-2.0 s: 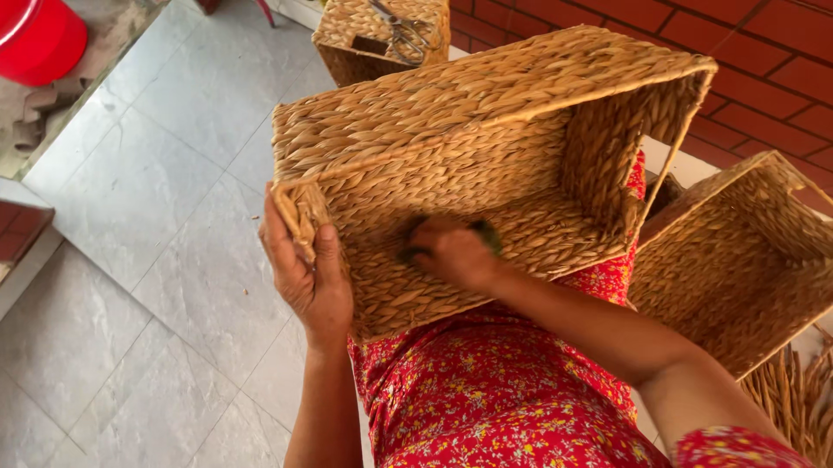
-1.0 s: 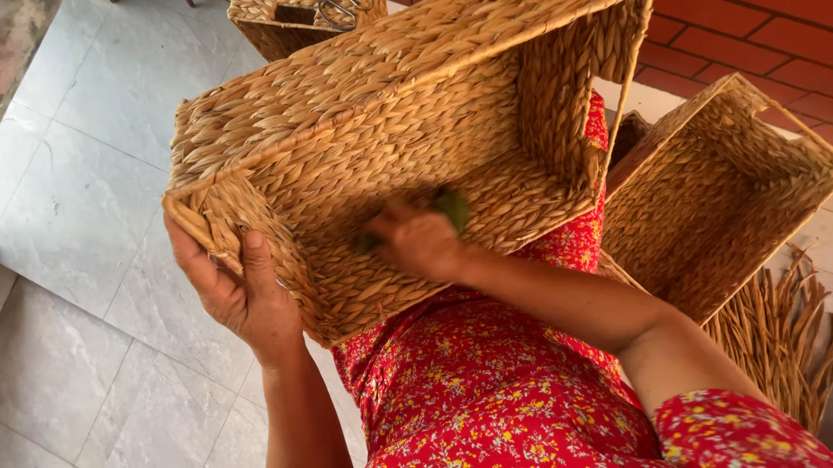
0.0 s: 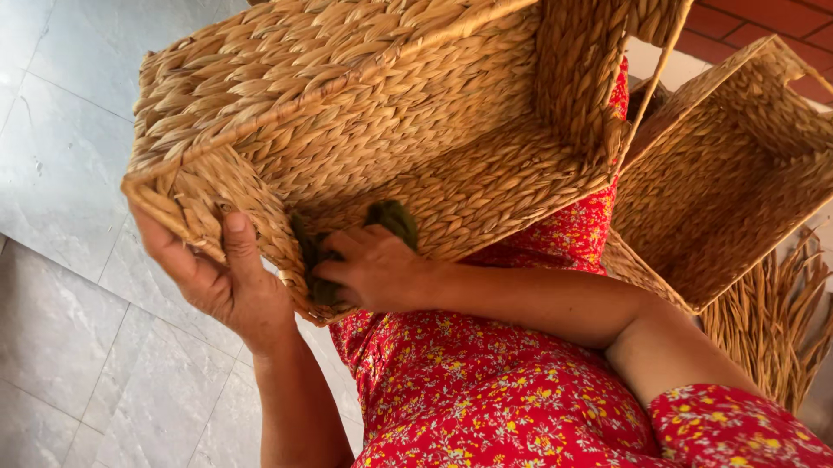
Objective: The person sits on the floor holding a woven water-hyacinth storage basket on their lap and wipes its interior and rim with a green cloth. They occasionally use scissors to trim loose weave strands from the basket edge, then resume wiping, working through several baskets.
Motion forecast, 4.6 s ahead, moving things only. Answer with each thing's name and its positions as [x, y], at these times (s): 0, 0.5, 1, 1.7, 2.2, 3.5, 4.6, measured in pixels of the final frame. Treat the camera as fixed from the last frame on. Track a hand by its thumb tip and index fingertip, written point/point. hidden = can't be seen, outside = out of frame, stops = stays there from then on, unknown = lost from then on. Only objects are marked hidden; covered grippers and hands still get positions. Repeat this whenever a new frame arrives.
large woven rectangular basket: [391, 124] [386, 133] [372, 138] [378, 138] [416, 141] [409, 137] [408, 141]
dark green cloth: [354, 247] [515, 146] [375, 250] [349, 246] [495, 139] [338, 233] [391, 241]
left hand: [230, 215]/[141, 194] [241, 208]/[153, 194] [228, 219]/[136, 204] [226, 214]/[144, 196] [264, 196]/[185, 175] [250, 206]/[174, 186] [257, 228]/[177, 211]
right hand: [350, 288]/[329, 265] [530, 179]/[524, 148] [402, 296]/[385, 277] [338, 293]/[328, 265] [519, 135]/[527, 107] [371, 268]/[345, 246] [448, 260]/[419, 235]

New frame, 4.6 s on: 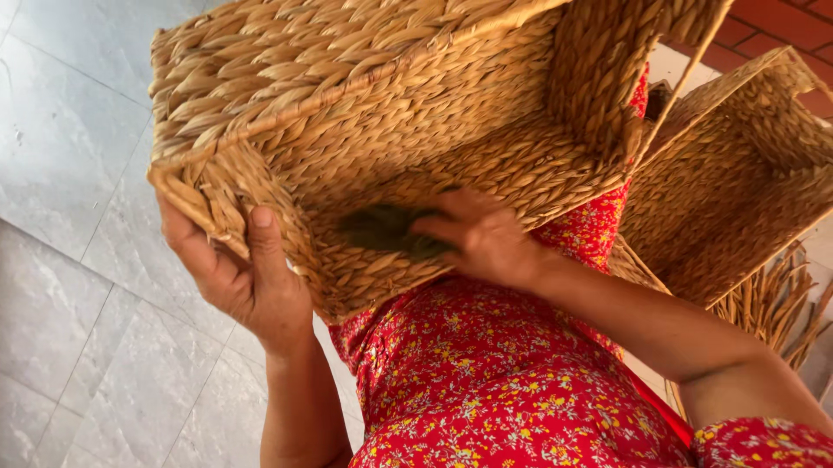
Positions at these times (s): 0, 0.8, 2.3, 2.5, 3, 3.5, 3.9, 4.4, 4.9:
large woven rectangular basket: [416, 127] [410, 164] [448, 131] [429, 127] [411, 121] [412, 109] [415, 108] [414, 109] [419, 105]
dark green cloth: [393, 230] [476, 114] stops
metal scissors: hidden outside hidden [500, 208] [554, 141] [529, 144] [509, 171] [452, 174] [450, 174]
left hand: [257, 210]/[174, 187] [292, 251]/[240, 236] [307, 221]/[260, 210] [283, 188]/[232, 173] [267, 163]/[216, 144] [392, 152]/[403, 140] [404, 156]/[413, 155] [407, 152]/[409, 144] [411, 149]/[413, 143]
right hand: [446, 251]/[419, 225] [483, 226]/[457, 205] unknown

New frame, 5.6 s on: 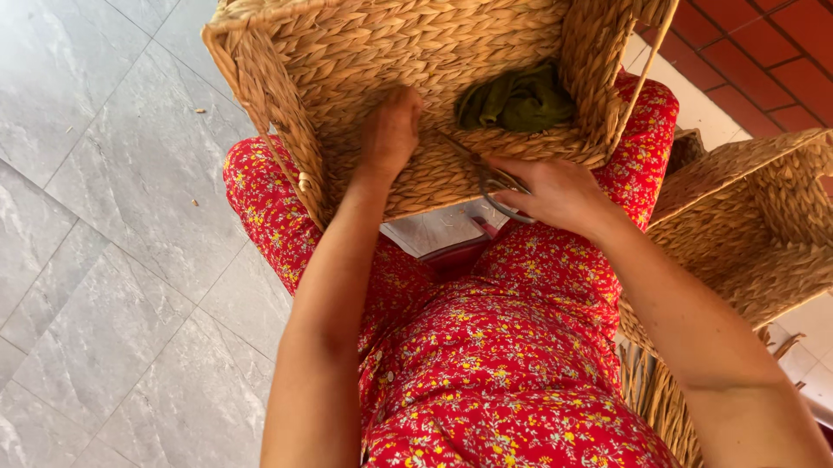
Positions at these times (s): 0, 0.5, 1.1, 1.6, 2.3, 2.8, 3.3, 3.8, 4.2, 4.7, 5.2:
large woven rectangular basket: [436, 81] [448, 99] [445, 98] [445, 100] [402, 103] [382, 97] [384, 96] [383, 96] [387, 92] [387, 92] [404, 111]
metal scissors: [487, 173] [502, 183] [466, 228] [443, 230] [508, 249] [581, 233] [574, 224] [553, 216] [551, 228] [549, 228] [695, 212]
left hand: [414, 110]/[415, 106] [377, 204]/[388, 201] [377, 204]/[380, 202] [374, 203]/[377, 201] [395, 204]/[400, 189] [509, 175]/[505, 169] [504, 171]/[499, 167] [507, 171]/[501, 167] [498, 171]/[496, 168] [423, 193]/[440, 196] [411, 214]/[427, 211]
right hand: [496, 202]/[490, 162] [521, 222]/[508, 169] [505, 260]/[473, 212] [475, 265]/[444, 214] [527, 298]/[516, 237] [595, 294]/[598, 230] [584, 280]/[589, 217] [562, 263]/[568, 207] [559, 272]/[566, 220] [557, 272]/[564, 224] [666, 250]/[682, 204]

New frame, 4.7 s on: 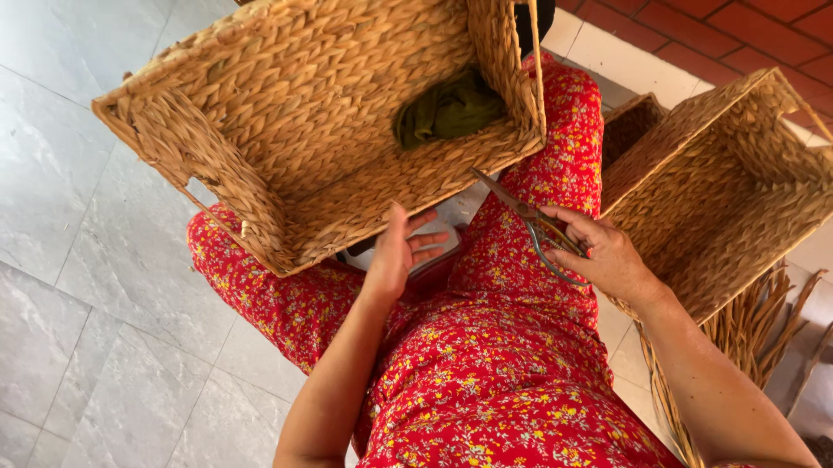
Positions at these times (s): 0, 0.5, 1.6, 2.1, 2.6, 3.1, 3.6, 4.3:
large woven rectangular basket: [345, 124] [365, 136] [433, 241] [393, 179] [380, 109] [325, 124] [331, 113] [358, 113]
dark green cloth: [449, 109] [449, 109] [449, 109] [440, 198] [422, 158] [370, 189] [377, 186] [423, 188]
metal scissors: [531, 217] [664, 172] outside outside hidden hidden hidden hidden
left hand: [403, 210]/[423, 208] [399, 231]/[414, 224] [440, 330]/[441, 311] [419, 276]/[436, 269] [399, 234]/[400, 228] [255, 264]/[108, 255] [121, 131]/[71, 90] [159, 199]/[130, 172]
right hand: [551, 257]/[546, 209] [648, 214]/[654, 166] [423, 11]/outside [474, 203]/[467, 181] [453, 164]/[439, 137] [396, 209]/[383, 178] [417, 200]/[389, 179] [423, 186]/[419, 162]

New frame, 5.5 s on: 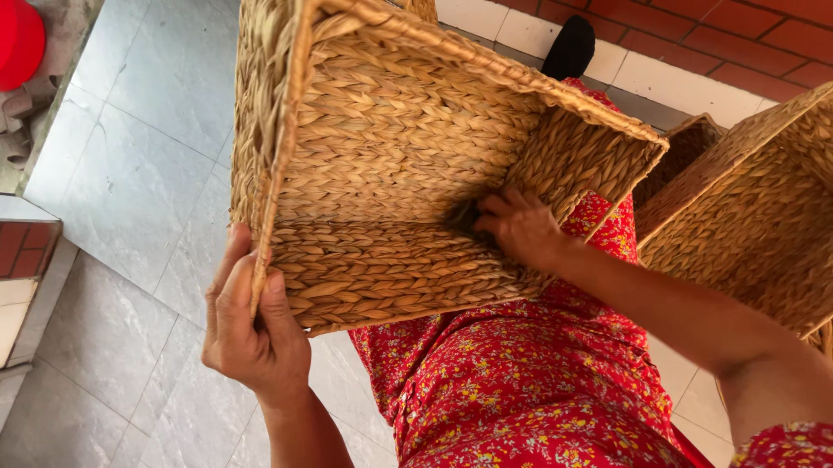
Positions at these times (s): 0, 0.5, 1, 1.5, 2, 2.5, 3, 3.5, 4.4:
large woven rectangular basket: [416, 169] [415, 173] [413, 165] [406, 146] [407, 152] [413, 158] [402, 154] [409, 129] [429, 127]
dark green cloth: [471, 217] [488, 197] [528, 128] [479, 209] [514, 102] [487, 188] [496, 167] [463, 203] [498, 190]
left hand: [269, 265]/[251, 251] [263, 263]/[246, 252] [268, 250]/[251, 231] [286, 213]/[255, 199] [271, 171]/[258, 189] [288, 196]/[262, 214] [205, 167]/[225, 142] unknown
right hand: [500, 230]/[478, 218] [512, 219]/[500, 198] [543, 156]/[531, 124] [499, 228]/[484, 217] [529, 144]/[515, 113] [524, 200]/[503, 182] [511, 198]/[495, 178] [470, 229]/[463, 202] [509, 204]/[501, 199]

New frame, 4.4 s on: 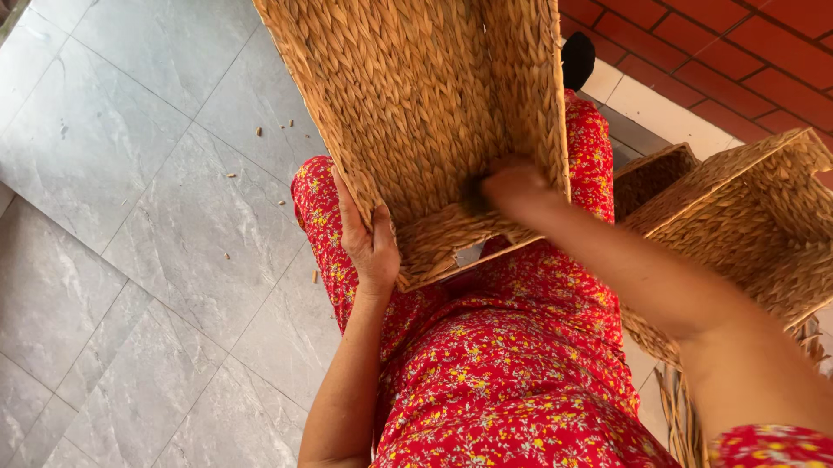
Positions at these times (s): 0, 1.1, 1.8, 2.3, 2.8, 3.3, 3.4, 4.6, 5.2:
large woven rectangular basket: [429, 117] [435, 124] [435, 131] [430, 115] [430, 116] [425, 112] [422, 106] [434, 182] [454, 233]
dark green cloth: [478, 192] [396, 226] [400, 232] [458, 184] [479, 178] [414, 212] [434, 198] [347, 219] [347, 219]
metal scissors: hidden hidden hidden hidden hidden hidden hidden outside [427, 24]
left hand: [380, 206]/[336, 172] [378, 209]/[332, 176] [376, 208]/[330, 177] [378, 199]/[334, 168] [378, 201]/[335, 169] [377, 200]/[333, 171] [377, 197]/[333, 167] [346, 143]/[371, 96] [390, 188]/[400, 142]
right hand: [490, 207]/[482, 201] [404, 244]/[397, 222] [409, 254]/[401, 230] [451, 222]/[450, 206] [494, 194]/[495, 188] [430, 220]/[426, 191] [452, 199]/[453, 167] [462, 248]/[441, 231] [456, 67]/[455, 45]

